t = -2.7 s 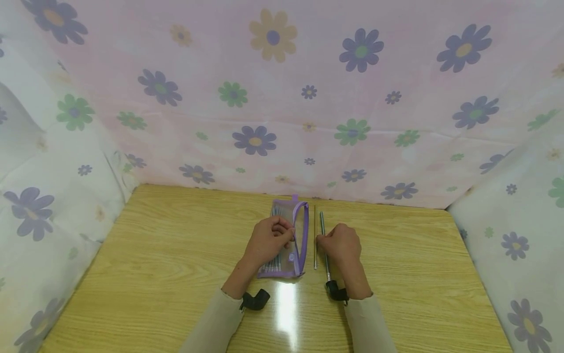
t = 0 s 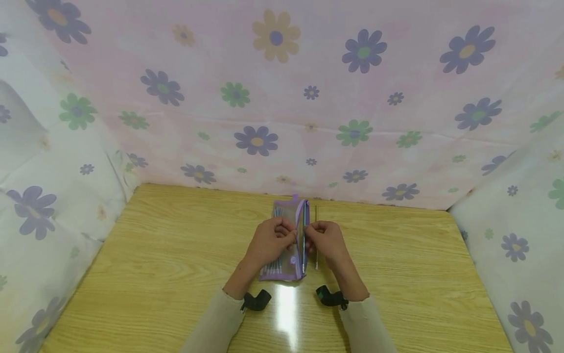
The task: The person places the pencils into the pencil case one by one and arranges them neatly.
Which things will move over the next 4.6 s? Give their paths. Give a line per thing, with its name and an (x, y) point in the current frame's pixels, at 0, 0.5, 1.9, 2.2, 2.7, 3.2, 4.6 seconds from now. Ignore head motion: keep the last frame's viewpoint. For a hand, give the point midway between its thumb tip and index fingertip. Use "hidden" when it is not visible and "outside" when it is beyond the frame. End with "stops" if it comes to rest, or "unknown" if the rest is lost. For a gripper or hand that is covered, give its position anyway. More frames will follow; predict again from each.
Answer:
gold-brown pencil: (316, 238) (316, 238) (316, 238) (317, 238) (318, 240) (317, 241) (305, 241)
right hand: (299, 231) (298, 232) (313, 233) (312, 240) (314, 244) (313, 245) (302, 241)

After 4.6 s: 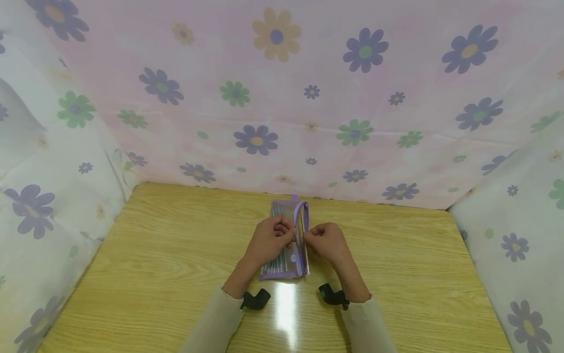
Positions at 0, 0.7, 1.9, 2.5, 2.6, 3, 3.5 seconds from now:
right hand: (301, 240) (299, 238) (296, 236) (296, 236) (297, 235) (308, 229) unknown

